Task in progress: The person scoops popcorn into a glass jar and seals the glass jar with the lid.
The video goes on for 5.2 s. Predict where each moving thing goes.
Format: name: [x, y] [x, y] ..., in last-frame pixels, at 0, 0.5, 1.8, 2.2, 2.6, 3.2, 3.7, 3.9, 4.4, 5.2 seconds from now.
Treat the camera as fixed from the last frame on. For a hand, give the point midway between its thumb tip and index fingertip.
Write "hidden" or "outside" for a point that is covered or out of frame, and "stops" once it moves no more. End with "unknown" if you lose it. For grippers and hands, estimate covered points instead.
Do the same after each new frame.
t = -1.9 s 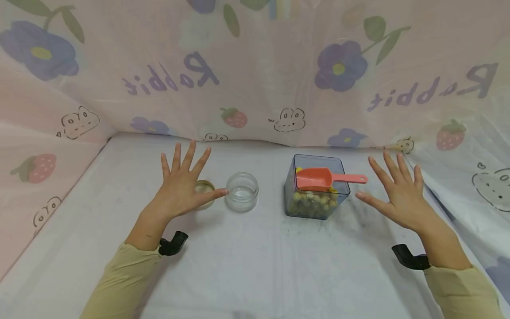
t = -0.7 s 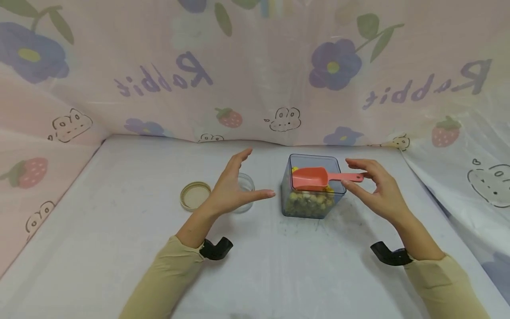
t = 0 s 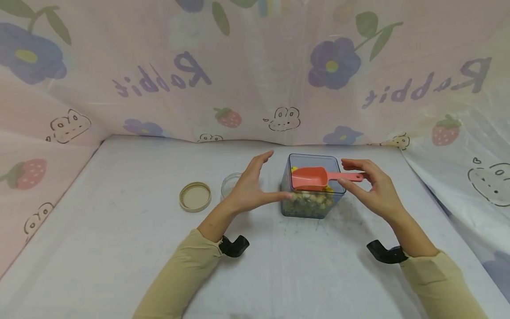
coral pink plastic scoop: [317, 178] [317, 178] [317, 178] [317, 178] [318, 175] [329, 170] [337, 162] [337, 162] [332, 162] [319, 168]
left hand: [285, 173] [298, 175] [305, 173] stops
right hand: [345, 172] [344, 174] [346, 178] [344, 178] [346, 176] [359, 170] [366, 159] [365, 158] [355, 156] [339, 165]

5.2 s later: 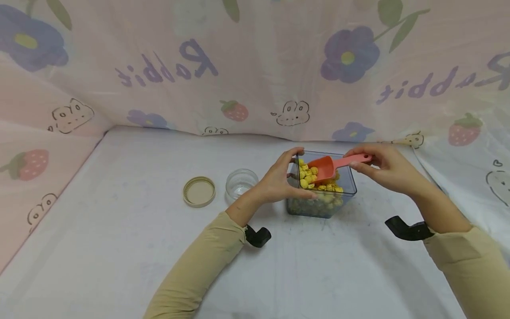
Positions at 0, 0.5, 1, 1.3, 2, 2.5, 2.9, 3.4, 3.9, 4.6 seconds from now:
coral pink plastic scoop: [329, 167] [332, 172] [327, 172] [328, 171] [332, 168] [335, 167] [342, 165] [339, 162] [331, 158] [308, 157]
left hand: [313, 171] [313, 171] [313, 171] [313, 171] [313, 171] [313, 170] [313, 170] [311, 170] [299, 170] [257, 173]
right hand: [351, 164] [358, 169] [353, 172] [354, 172] [361, 170] [365, 170] [372, 169] [370, 165] [363, 161] [341, 158]

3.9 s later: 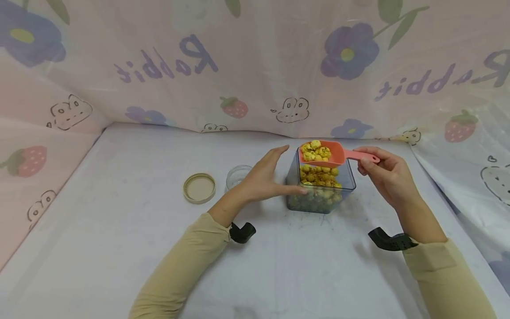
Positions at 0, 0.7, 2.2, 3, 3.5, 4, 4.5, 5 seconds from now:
coral pink plastic scoop: [331, 154] [309, 153] [276, 159] [273, 163] [270, 166] stops
left hand: [299, 167] [257, 170] [249, 181] stops
right hand: [362, 157] [341, 154] [304, 156] [300, 159] [295, 161] [291, 160] stops

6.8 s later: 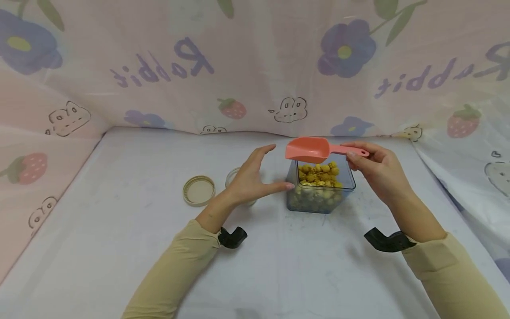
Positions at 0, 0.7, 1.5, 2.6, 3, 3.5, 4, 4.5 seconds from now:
coral pink plastic scoop: [316, 150] [336, 152] [339, 161] [329, 162] [324, 163] [325, 165] [325, 170] [321, 172]
left hand: [286, 165] [300, 166] [308, 167] stops
right hand: [349, 151] [370, 154] [372, 159] [357, 161] [349, 160] [351, 163] [351, 166] [346, 172]

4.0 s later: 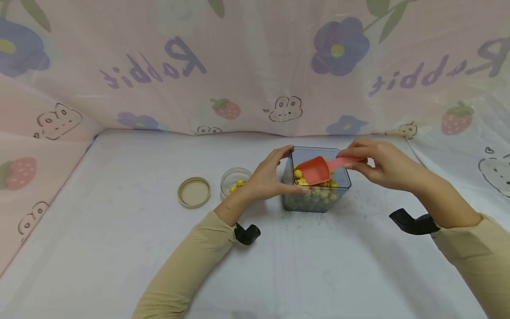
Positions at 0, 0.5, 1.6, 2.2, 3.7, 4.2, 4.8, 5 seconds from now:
coral pink plastic scoop: [320, 169] [316, 172] [324, 164] [327, 160] [294, 151] [282, 155] [269, 160] [266, 160]
left hand: [303, 167] [303, 167] [302, 166] [302, 167] [252, 172] [242, 183] stops
right hand: [347, 165] [341, 171] [353, 166] [356, 165] [325, 154] [311, 157] [298, 158] [295, 158]

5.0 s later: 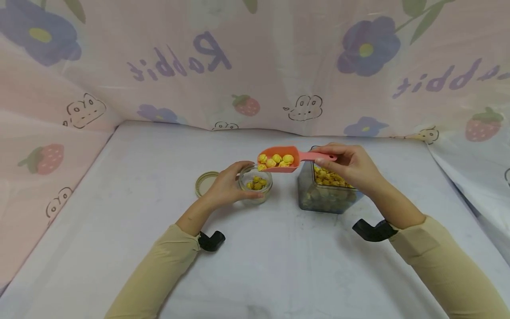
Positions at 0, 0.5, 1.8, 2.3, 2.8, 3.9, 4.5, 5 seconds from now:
coral pink plastic scoop: [287, 159] [283, 162] [277, 168] [282, 164] [297, 157] [346, 152] [358, 158] [362, 162]
left hand: [260, 180] [260, 180] [260, 179] [260, 179] [263, 177] [305, 166] unknown
right hand: [317, 158] [312, 159] [299, 164] [309, 163] [328, 158] [380, 158] [391, 163] [396, 167]

